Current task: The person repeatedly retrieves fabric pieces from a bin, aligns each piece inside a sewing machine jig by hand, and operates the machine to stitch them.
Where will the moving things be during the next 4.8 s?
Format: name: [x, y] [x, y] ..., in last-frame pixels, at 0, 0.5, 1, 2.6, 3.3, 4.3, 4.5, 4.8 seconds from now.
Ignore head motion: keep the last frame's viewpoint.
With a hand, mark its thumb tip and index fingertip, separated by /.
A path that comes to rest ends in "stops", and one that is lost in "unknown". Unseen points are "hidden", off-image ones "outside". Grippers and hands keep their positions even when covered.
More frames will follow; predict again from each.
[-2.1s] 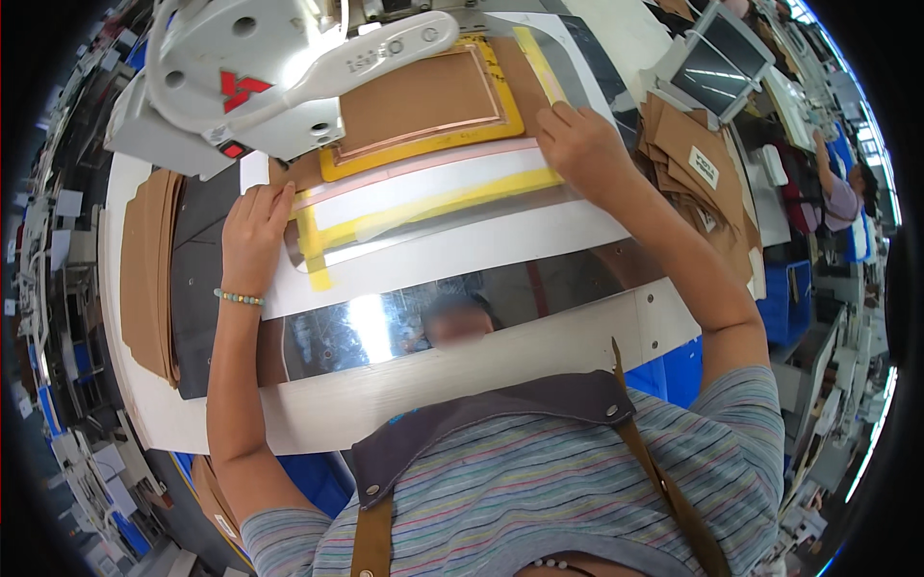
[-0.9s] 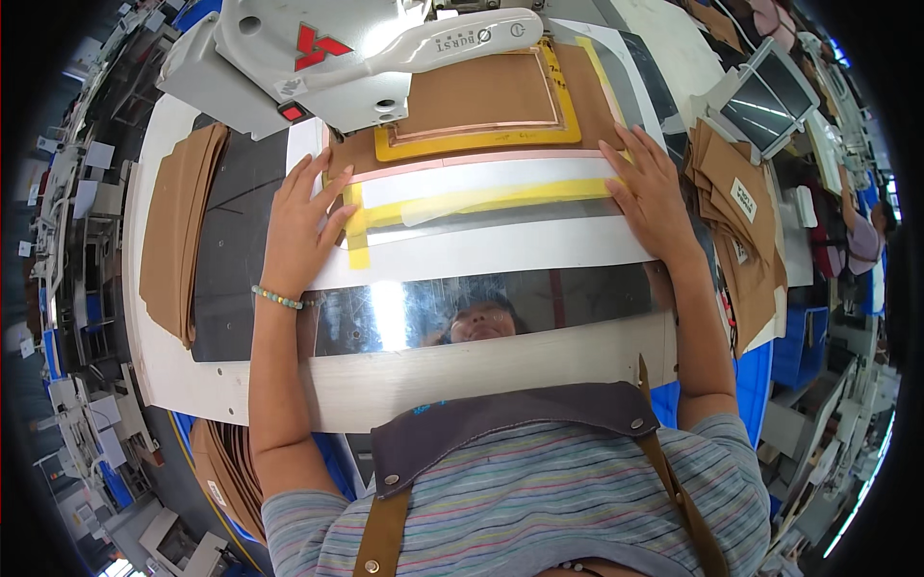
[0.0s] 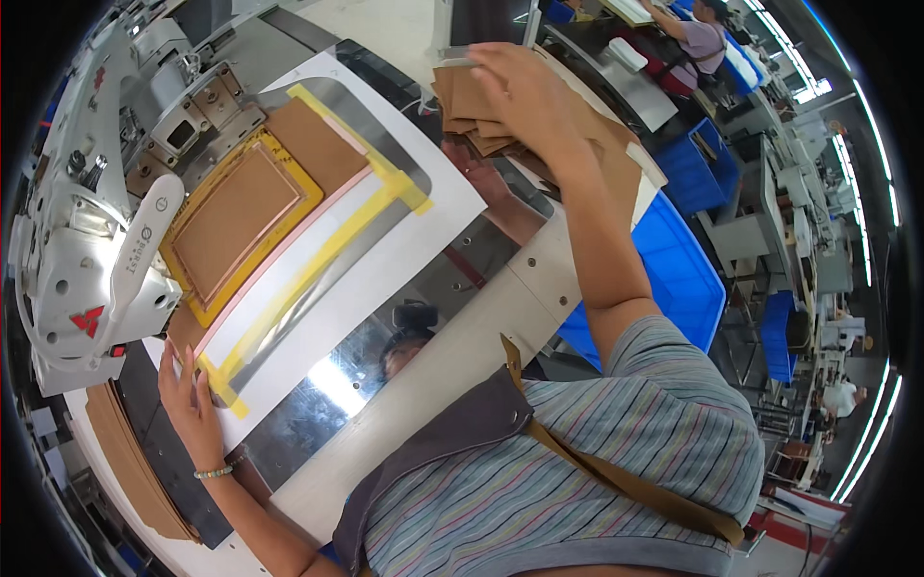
brown fabric pocket piece with white label: [494, 98] [491, 96] [424, 81] [245, 216] [247, 212] [235, 208] [232, 208] [251, 222]
left hand: [198, 375]/[188, 346] [201, 378]/[189, 347] [199, 377]/[189, 345] [195, 272]/[186, 253] [185, 290]/[181, 262] [172, 276]/[166, 248] [170, 281]/[171, 249] [183, 294]/[176, 273]
right hand: [474, 83]/[468, 58] [504, 88]/[493, 65] [420, 64]/[414, 58] [225, 250]/[215, 253] [230, 280]/[213, 293] [220, 283]/[209, 293] [220, 286]/[209, 294] [224, 255]/[210, 264]

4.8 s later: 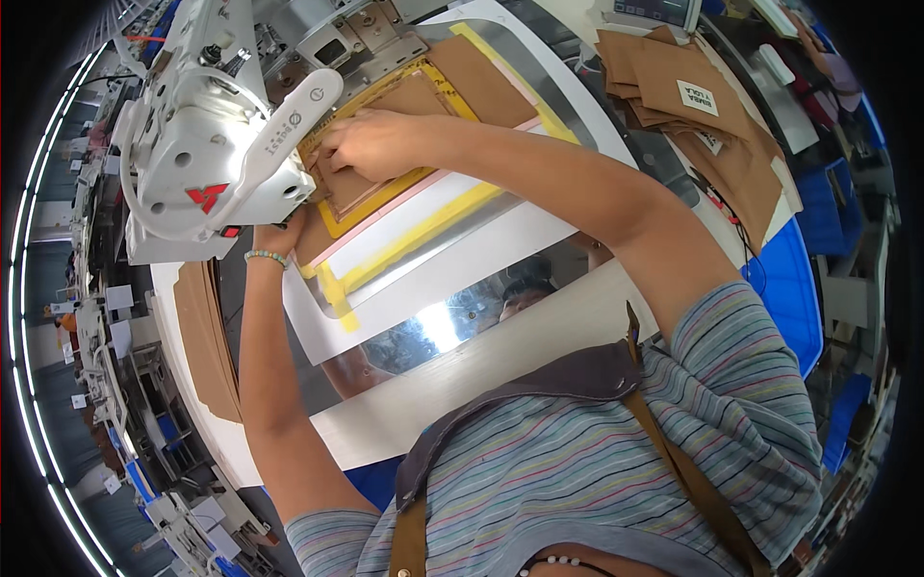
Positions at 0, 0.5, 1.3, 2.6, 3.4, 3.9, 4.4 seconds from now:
large brown fabric panel: [397, 140] [402, 166] [405, 184] [376, 209] [331, 248] [308, 271] [290, 284]
brown fabric pocket piece with white label: [384, 141] [392, 168] [399, 185] [380, 204] [339, 234] [315, 255] [297, 265]
left hand: [299, 200]/[294, 180] [290, 231]/[291, 215] [371, 238]/[366, 206] [369, 234]/[368, 195] [377, 234]/[370, 203] [353, 239]/[346, 210] [332, 292]/[334, 262]
right hand: [352, 168]/[335, 175] [360, 186]/[344, 198] [484, 131]/[452, 122] [458, 154]/[429, 145] [411, 182]/[383, 179] [399, 199]/[371, 194] [401, 243]/[367, 243]

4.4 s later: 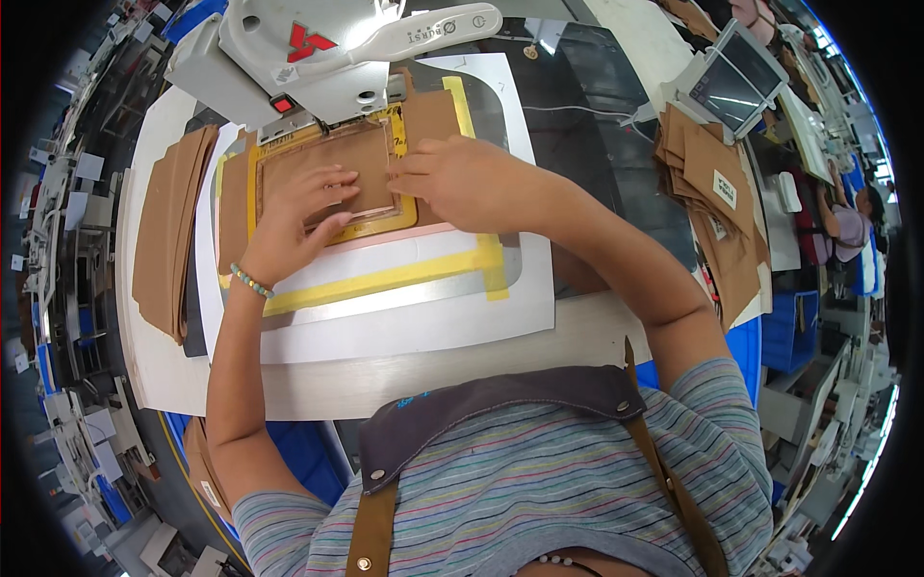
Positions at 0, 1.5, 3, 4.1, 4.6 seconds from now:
large brown fabric panel: [335, 182] [329, 140] [339, 116] [468, 99] [444, 179]
brown fabric pocket piece with white label: [326, 176] [321, 140] [329, 122] [329, 122] [346, 195]
left hand: [341, 221]/[357, 193] [355, 186]/[374, 160] [228, 214]/[231, 192] [301, 175]/[314, 155] [203, 263]/[208, 245]
right hand: [435, 202]/[400, 188] [412, 189]/[384, 176] [477, 159]/[461, 147] [583, 134]/[574, 132] [537, 197]/[538, 197]

